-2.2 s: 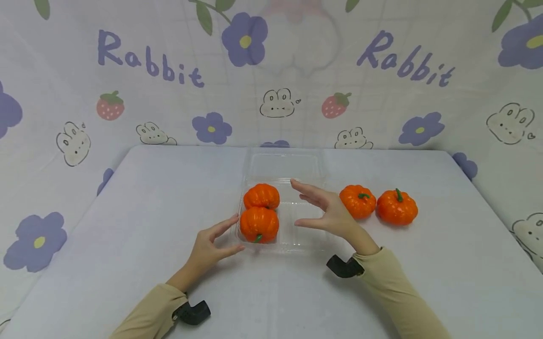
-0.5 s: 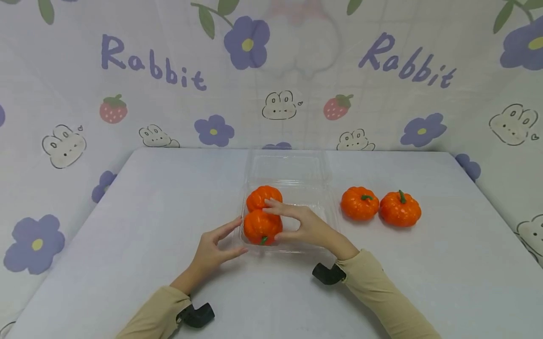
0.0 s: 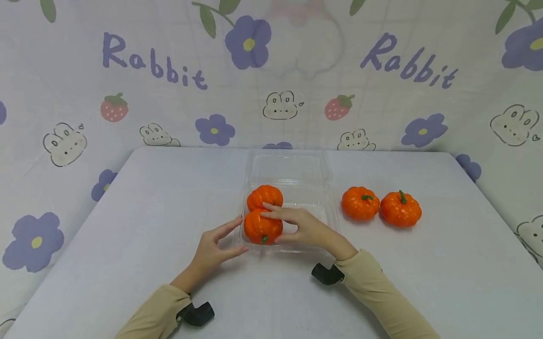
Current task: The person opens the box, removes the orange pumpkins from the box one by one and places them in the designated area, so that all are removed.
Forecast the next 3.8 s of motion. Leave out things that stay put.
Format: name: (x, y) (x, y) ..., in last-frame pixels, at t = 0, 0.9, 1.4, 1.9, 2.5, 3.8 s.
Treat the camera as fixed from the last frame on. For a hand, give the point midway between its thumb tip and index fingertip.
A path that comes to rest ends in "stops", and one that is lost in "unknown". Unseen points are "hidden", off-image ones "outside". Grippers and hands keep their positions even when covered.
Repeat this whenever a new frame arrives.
small orange pumpkin: (263, 227) (262, 225) (263, 222) (264, 224) (266, 225) (307, 200)
right hand: (273, 224) (276, 221) (279, 216) (280, 214) (282, 215) (318, 191)

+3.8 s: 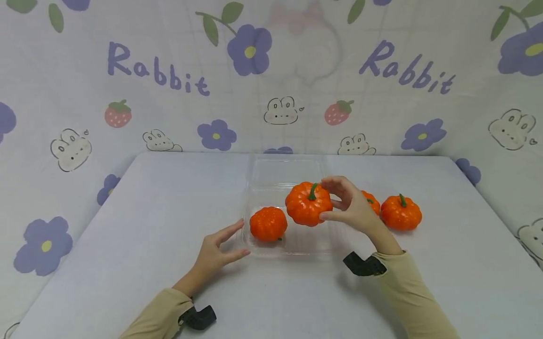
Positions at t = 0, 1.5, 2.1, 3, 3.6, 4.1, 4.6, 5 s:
small orange pumpkin: (308, 204) (366, 220) (371, 239) stops
right hand: (319, 195) (371, 216) (376, 232) (375, 237) (372, 237) (373, 234) (376, 221) (363, 216)

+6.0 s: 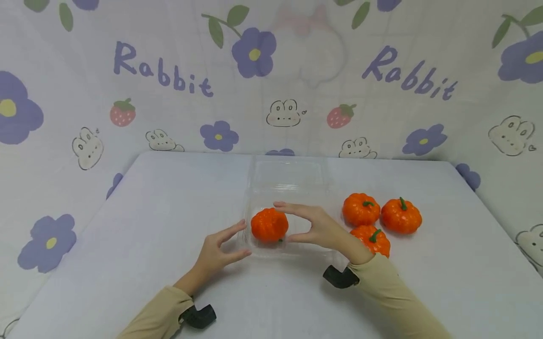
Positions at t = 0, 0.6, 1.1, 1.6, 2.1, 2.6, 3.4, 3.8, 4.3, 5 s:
small orange pumpkin: (269, 225) (269, 225) (270, 225) (270, 227) (269, 226) (268, 221) (269, 217) (279, 216) (293, 215) (347, 208)
right hand: (284, 220) (274, 225) (277, 222) (280, 216) (279, 213) (277, 219) (283, 215) (290, 214) (304, 209) (356, 206)

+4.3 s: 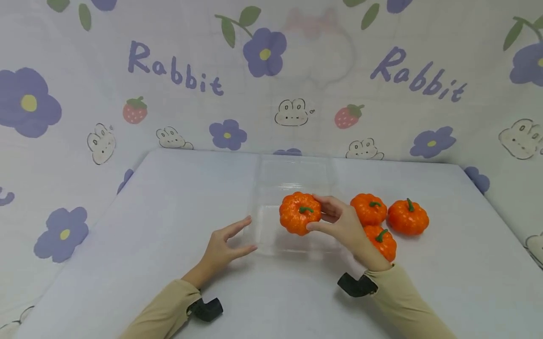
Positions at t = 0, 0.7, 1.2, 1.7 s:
small orange pumpkin: (300, 213) (354, 206) (395, 213) (428, 235)
right hand: (311, 207) (363, 205) (405, 214) (431, 231)

